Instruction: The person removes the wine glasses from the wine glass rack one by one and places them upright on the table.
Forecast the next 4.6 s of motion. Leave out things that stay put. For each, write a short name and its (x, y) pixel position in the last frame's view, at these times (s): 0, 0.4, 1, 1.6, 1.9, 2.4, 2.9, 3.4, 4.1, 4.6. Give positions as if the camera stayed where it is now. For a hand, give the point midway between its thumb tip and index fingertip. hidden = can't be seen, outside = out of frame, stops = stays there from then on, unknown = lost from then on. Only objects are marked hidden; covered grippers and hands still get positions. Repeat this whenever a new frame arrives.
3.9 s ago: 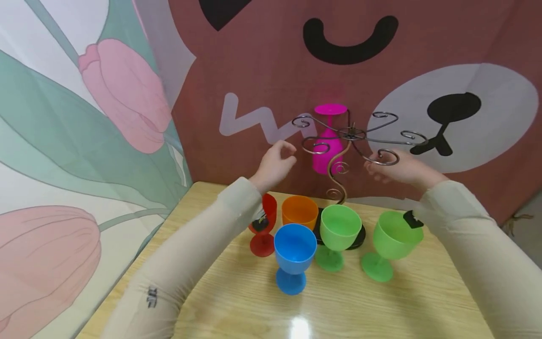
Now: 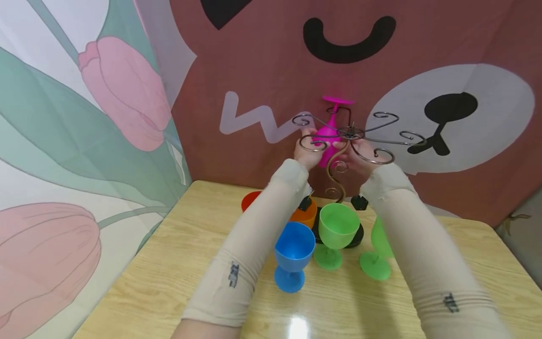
left hand: (324, 137) (329, 138) (328, 138) (328, 140) (327, 140) (330, 141) (332, 140) (335, 139) (327, 138) (321, 143)

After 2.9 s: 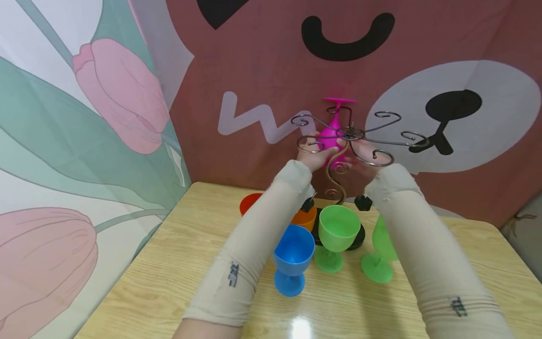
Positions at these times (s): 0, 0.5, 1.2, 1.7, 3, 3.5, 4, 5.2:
magenta plastic wine glass: (332, 136) (333, 135) (327, 137) (321, 141) (314, 142) (310, 144) (303, 153) (305, 189)
left hand: (331, 140) (335, 139) (326, 139) (321, 143) (313, 143) (310, 146) (307, 151) (305, 170)
right hand: (337, 142) (345, 142) (336, 144) (334, 142) (333, 154) (335, 154) (354, 160) (319, 190)

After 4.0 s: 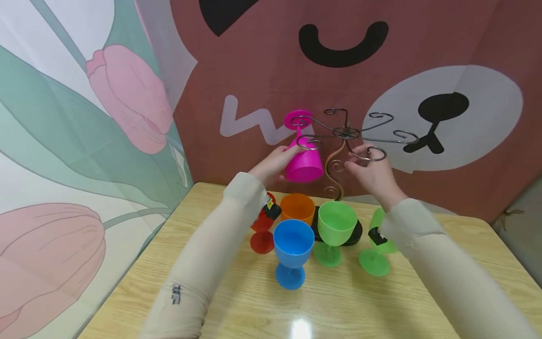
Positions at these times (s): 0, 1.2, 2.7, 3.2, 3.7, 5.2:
magenta plastic wine glass: (302, 153) (304, 185) (390, 233) (382, 253) (365, 257) (338, 264)
left hand: (305, 150) (303, 167) (357, 216) (369, 245) (353, 250) (327, 252)
right hand: (350, 159) (317, 186) unknown

